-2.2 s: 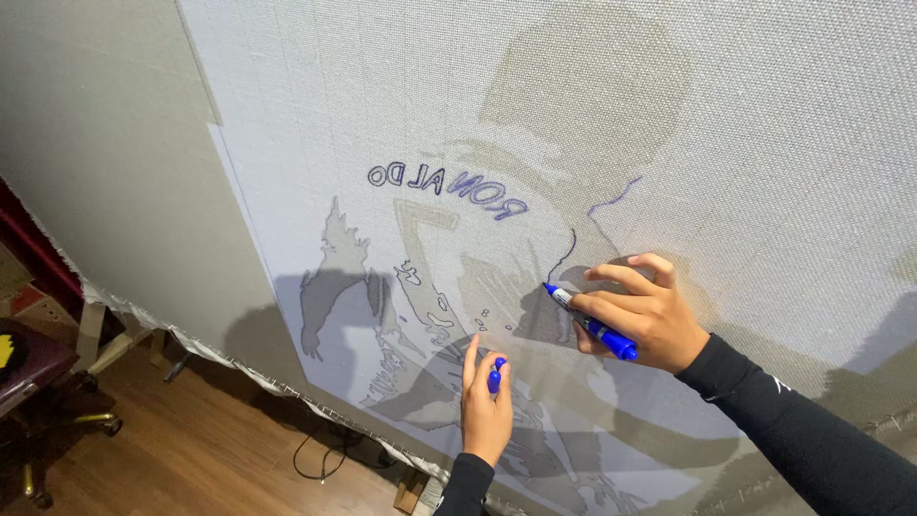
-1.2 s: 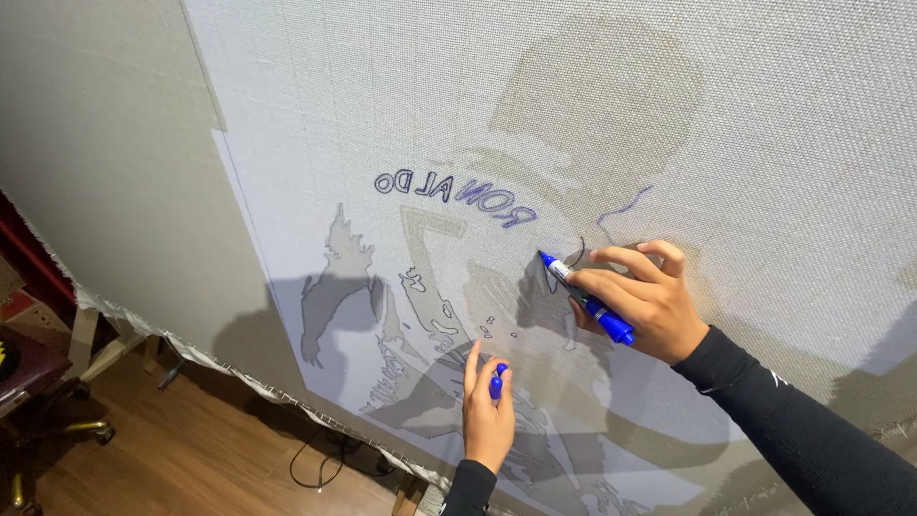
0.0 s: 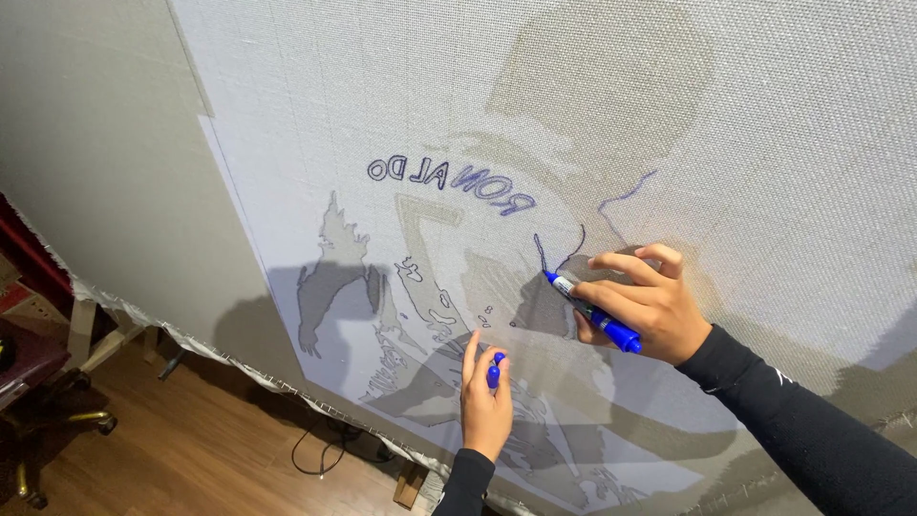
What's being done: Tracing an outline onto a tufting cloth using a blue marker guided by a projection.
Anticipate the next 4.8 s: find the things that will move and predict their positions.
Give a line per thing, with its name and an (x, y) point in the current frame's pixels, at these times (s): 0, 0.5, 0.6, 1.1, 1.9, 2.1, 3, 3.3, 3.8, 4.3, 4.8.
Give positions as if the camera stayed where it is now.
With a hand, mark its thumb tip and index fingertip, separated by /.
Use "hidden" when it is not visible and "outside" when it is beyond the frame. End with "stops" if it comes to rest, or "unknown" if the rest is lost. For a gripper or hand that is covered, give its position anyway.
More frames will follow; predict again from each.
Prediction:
blue marker: (593, 312) (592, 324) (592, 324) (585, 314) (587, 322) (585, 318) (573, 298) (574, 300) (580, 315) (577, 323) (572, 313)
right hand: (574, 316)/(577, 290) (579, 323)/(577, 301) (578, 326)/(575, 302) (570, 324)/(571, 294) (570, 326)/(569, 300) (569, 326)/(569, 297) (560, 302)/(556, 277) (557, 305)/(555, 278) (565, 317)/(567, 293) (560, 331)/(560, 303) (560, 320)/(553, 291)

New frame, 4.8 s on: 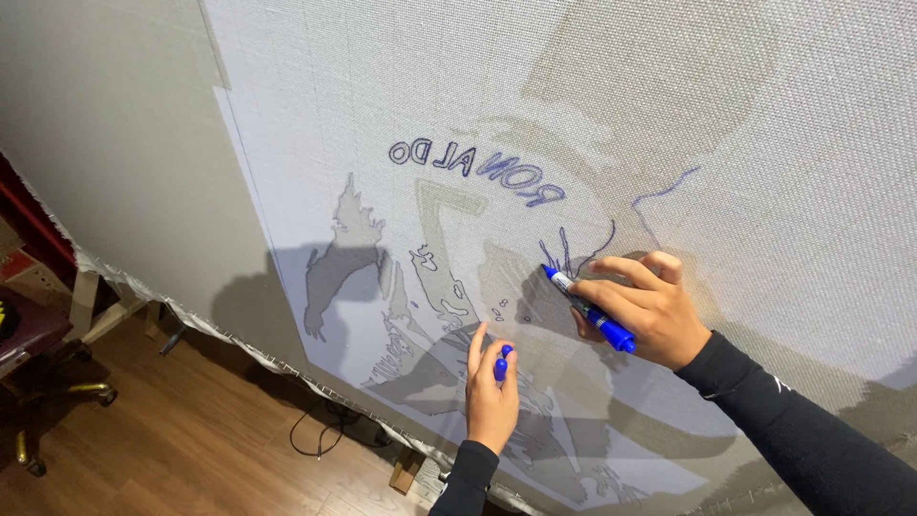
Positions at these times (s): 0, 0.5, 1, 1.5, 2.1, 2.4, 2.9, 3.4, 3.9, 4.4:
blue marker: (589, 308) (582, 306) (591, 321) (597, 333) (586, 326) (581, 317) (573, 302) (568, 299) (555, 295) (543, 289)
right hand: (575, 314)/(571, 285) (569, 313)/(567, 286) (580, 324)/(579, 300) (585, 332)/(582, 312) (574, 329)/(573, 305) (567, 322)/(565, 296) (564, 307)/(559, 280) (558, 306)/(554, 279) (548, 303)/(541, 273) (537, 298)/(527, 268)

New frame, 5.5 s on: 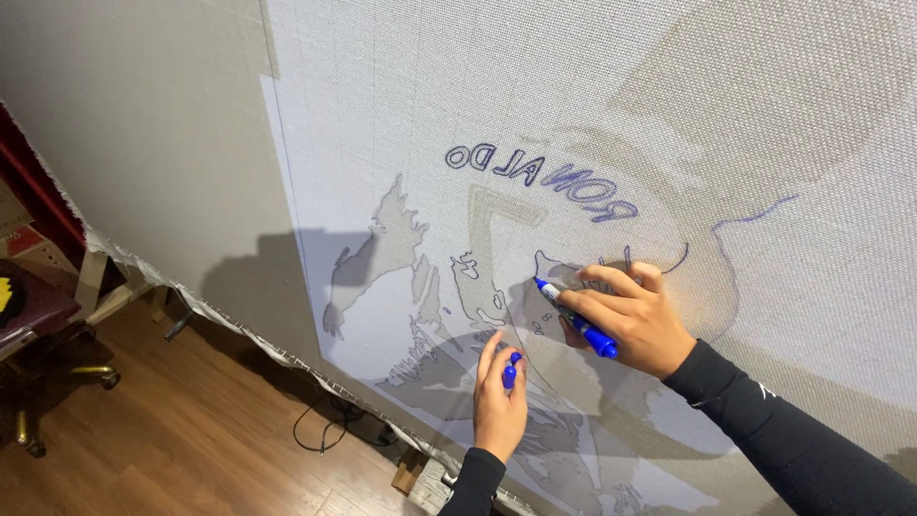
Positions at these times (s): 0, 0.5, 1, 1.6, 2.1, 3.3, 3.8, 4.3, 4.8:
blue marker: (577, 318) (564, 315) (564, 328) (566, 339) (567, 343) (567, 350) (571, 357) (565, 358) (570, 375)
right hand: (567, 326)/(561, 296) (558, 328)/(545, 294) (558, 342)/(548, 307) (558, 358)/(551, 319) (560, 364)/(551, 324) (560, 369)/(551, 332) (565, 376)/(555, 340) (560, 375)/(549, 340) (566, 394)/(552, 358)

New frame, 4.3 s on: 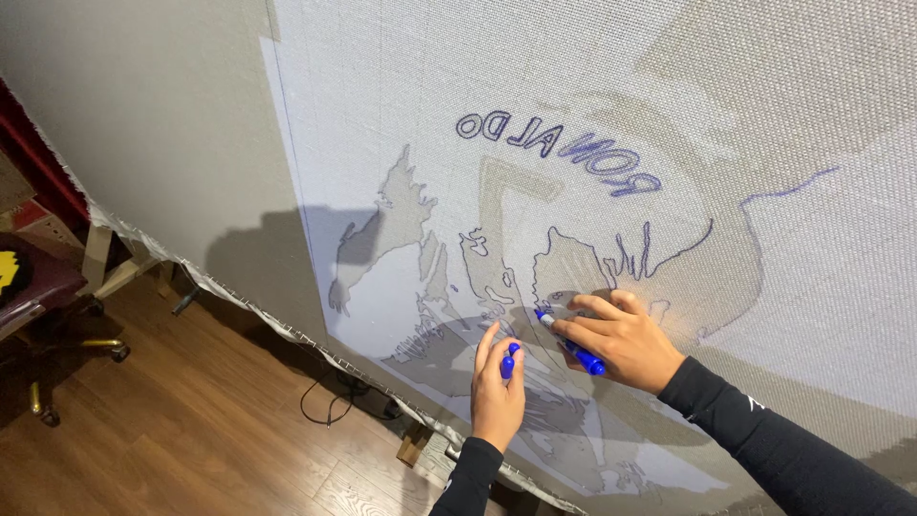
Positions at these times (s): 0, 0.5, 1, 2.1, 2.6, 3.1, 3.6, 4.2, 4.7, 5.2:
blue marker: (570, 343) (575, 360) (642, 398) (649, 363) (610, 338) (598, 329) (603, 327) (604, 328) (602, 327) (617, 335)
blue marker cap: (509, 361) (508, 362) (508, 355) (556, 415) (564, 403) (565, 402) (563, 398) (550, 366) stops
left hand: (519, 354)/(516, 343) (518, 354)/(514, 344) (519, 348)/(517, 340) (564, 415)/(560, 405) (575, 401)/(568, 391) (576, 402)/(570, 390) (574, 398)/(569, 386) (562, 365)/(555, 353) stops
right hand: (565, 359)/(555, 323) (571, 378)/(557, 342) (634, 408)/(628, 381) (647, 374)/(637, 355) (611, 354)/(600, 326) (603, 351)/(585, 313) (606, 350)/(588, 312) (607, 348)/(592, 315) (607, 351)/(587, 312) (614, 353)/(604, 321)

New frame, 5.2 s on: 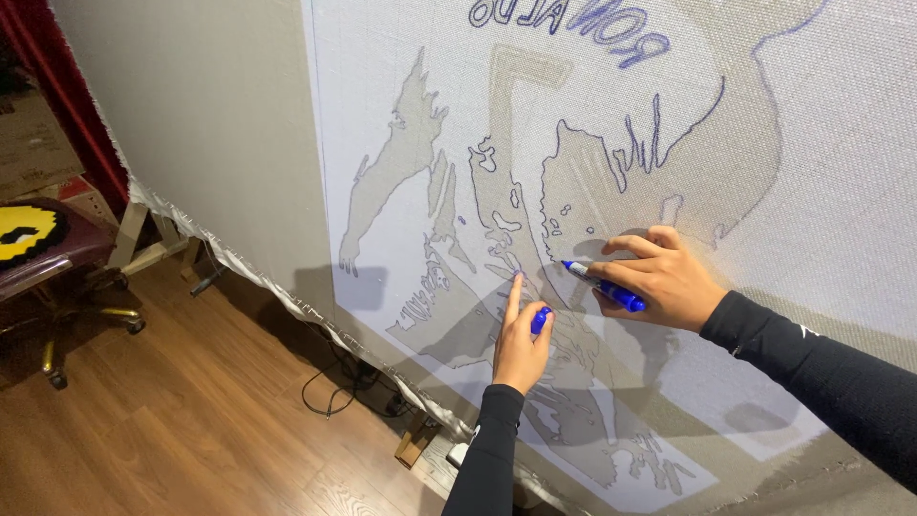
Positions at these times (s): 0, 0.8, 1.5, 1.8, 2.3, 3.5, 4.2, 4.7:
blue marker: (603, 285) (593, 290) (596, 297) (600, 300) (598, 293) (607, 313) (623, 322) (607, 319)
right hand: (601, 305)/(591, 269) (598, 311)/(583, 275) (601, 323)/(583, 281) (604, 328)/(588, 285) (597, 310)/(587, 275) (603, 326)/(600, 301) (618, 328)/(616, 307) (604, 327)/(601, 304)

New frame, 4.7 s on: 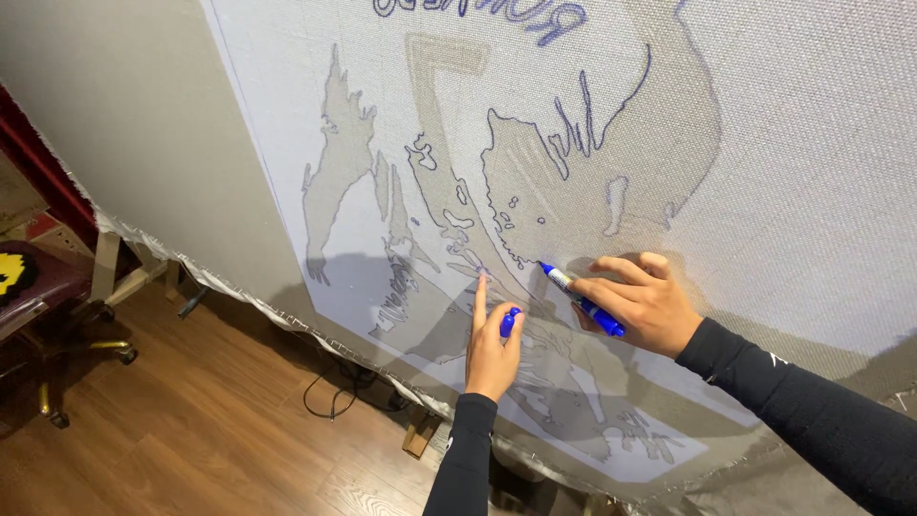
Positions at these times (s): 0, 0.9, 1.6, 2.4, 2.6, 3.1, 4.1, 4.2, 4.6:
blue marker: (582, 300) (575, 316) (572, 325) (582, 324) (583, 323) (589, 315) (610, 318) (603, 316) (595, 314)
right hand: (579, 308)/(573, 284) (570, 327)/(561, 299) (571, 344)/(558, 309) (577, 332)/(571, 308) (578, 336)/(574, 307) (582, 328)/(581, 301) (603, 327)/(606, 305) (597, 324)/(601, 301) (590, 324)/(591, 300)

